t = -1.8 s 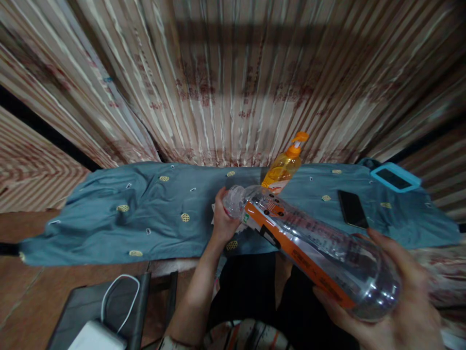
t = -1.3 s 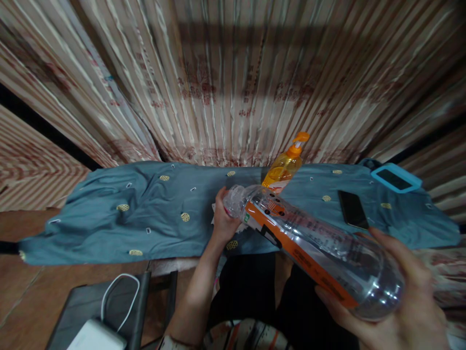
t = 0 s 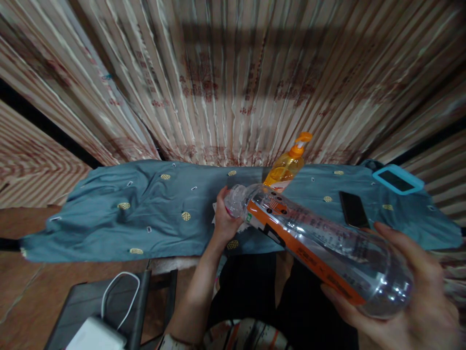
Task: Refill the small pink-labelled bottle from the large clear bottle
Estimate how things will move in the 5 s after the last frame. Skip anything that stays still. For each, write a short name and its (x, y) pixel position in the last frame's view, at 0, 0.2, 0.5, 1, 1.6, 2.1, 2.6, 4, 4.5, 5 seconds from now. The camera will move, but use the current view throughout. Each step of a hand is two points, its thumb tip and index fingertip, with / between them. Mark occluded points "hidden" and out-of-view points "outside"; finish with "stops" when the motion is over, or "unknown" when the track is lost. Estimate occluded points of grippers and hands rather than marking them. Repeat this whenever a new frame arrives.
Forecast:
right hand: (331, 282)/(387, 229) (329, 278)/(380, 225) (329, 280)/(383, 228) (329, 280)/(380, 226) (332, 283)/(379, 230) (330, 277)/(380, 227) (336, 274)/(383, 223) (329, 283)/(382, 228) stops

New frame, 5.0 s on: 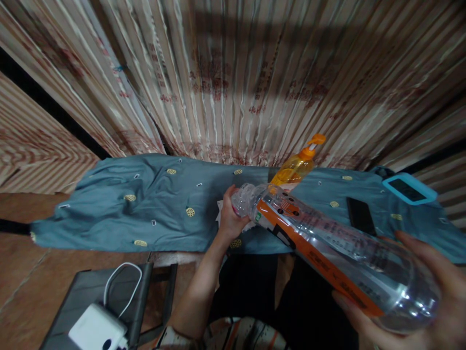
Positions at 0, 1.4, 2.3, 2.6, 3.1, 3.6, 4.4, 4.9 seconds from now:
right hand: (335, 288)/(402, 237) (343, 294)/(395, 234) (343, 291)/(390, 234) (342, 292)/(393, 234) (341, 292)/(398, 233) unknown

